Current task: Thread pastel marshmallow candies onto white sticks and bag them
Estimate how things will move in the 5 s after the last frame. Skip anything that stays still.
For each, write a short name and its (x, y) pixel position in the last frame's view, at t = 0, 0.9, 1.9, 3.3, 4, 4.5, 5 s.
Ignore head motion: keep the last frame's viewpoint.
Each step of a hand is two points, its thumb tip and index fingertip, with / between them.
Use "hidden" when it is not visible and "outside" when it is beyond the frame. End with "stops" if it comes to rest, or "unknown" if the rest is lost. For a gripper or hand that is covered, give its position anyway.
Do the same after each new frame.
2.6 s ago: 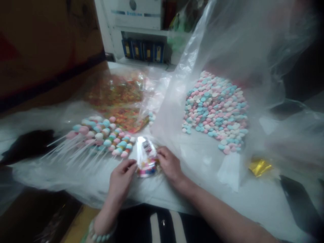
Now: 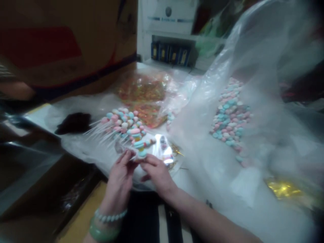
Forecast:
clear candy bag with colorful print: (125, 151) (119, 150) (127, 152) (131, 151) (130, 151) (131, 154) (128, 151)
pastel marshmallow skewer: (140, 146) (145, 158) (146, 162) (147, 165) (144, 165) (144, 164) (142, 167)
left hand: (132, 151)/(132, 151) (121, 154)/(121, 151) (128, 153)/(128, 151) (139, 154)/(137, 151) (137, 153)/(138, 152) (136, 154)/(139, 153) (135, 155)/(138, 152)
right hand: (142, 163)/(138, 162) (164, 168)/(158, 171) (160, 170)/(156, 175) (157, 175)/(156, 176) (153, 177)/(155, 176) (160, 172)/(156, 175) (152, 183)/(151, 185)

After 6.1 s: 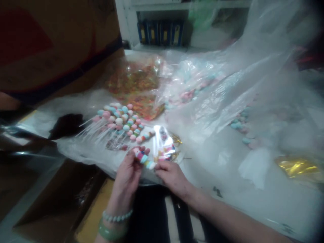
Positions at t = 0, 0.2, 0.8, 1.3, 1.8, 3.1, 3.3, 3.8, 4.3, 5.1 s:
clear candy bag with colorful print: (128, 151) (129, 150) (131, 149) (131, 150) (126, 151) (130, 150) (132, 150) (130, 149) (132, 148) (134, 147)
left hand: (136, 150)/(139, 148) (137, 150)/(140, 150) (136, 151)/(142, 149) (139, 150)/(143, 153) (132, 147)/(133, 148) (135, 147)/(141, 152) (138, 148)/(145, 152) (137, 148)/(139, 147) (138, 147)/(145, 148) (141, 145)/(140, 146)
right hand: (157, 174)/(159, 177) (157, 172)/(159, 172) (157, 172)/(159, 175) (158, 169)/(157, 174) (154, 173)/(156, 172) (153, 175)/(151, 181) (154, 172)/(153, 176) (156, 170)/(154, 174) (157, 167)/(153, 170) (158, 172)/(154, 175)

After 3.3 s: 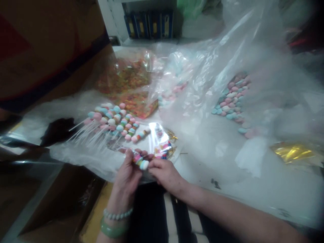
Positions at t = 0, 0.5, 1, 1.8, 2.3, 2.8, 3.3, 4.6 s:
left hand: (132, 148)/(139, 151) (132, 148)/(134, 147) (133, 147)/(140, 147) (134, 145)/(134, 146) (137, 148)/(141, 147) (132, 147)/(135, 148) (135, 147)/(139, 147) (137, 149)/(139, 148)
right hand: (150, 171)/(150, 175) (152, 168)/(150, 173) (153, 165)/(149, 169) (155, 171)/(151, 174) (152, 164)/(149, 167) (153, 168)/(152, 169) stops

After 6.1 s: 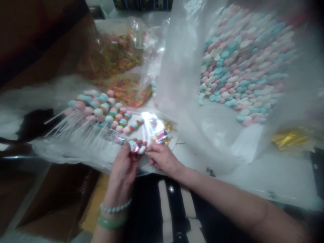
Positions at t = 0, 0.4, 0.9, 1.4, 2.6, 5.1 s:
clear candy bag with colorful print: (127, 142) (124, 144) (120, 143) (123, 144) (126, 141) hidden
pastel marshmallow skewer: (135, 146) (132, 150) (129, 149) (129, 149) (126, 142) hidden
left hand: (128, 141)/(135, 140) (127, 142)/(128, 139) (122, 141)/(123, 138) (123, 141)/(126, 138) (136, 144)/(134, 141) unknown
right hand: (146, 154)/(147, 157) (144, 160)/(144, 160) (146, 160)/(148, 161) (144, 161)/(146, 163) (150, 155)/(143, 156) unknown

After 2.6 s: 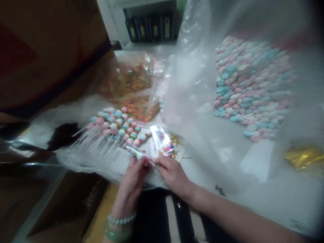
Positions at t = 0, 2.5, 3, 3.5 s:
clear candy bag with colorful print: (138, 153) hidden hidden (127, 158)
pastel marshmallow skewer: (138, 154) hidden hidden (127, 157)

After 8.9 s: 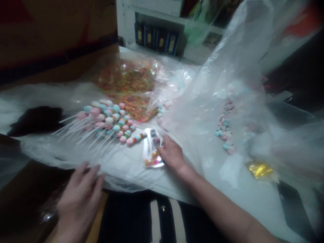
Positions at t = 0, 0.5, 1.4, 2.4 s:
clear candy bag with colorful print: (153, 150) (157, 149) (102, 171) (113, 159)
pastel marshmallow skewer: (136, 138) (136, 138) (135, 140) (119, 148)
right hand: (162, 146)/(162, 140) (173, 143)/(169, 143) (125, 158)/(123, 156) (133, 170)/(136, 171)

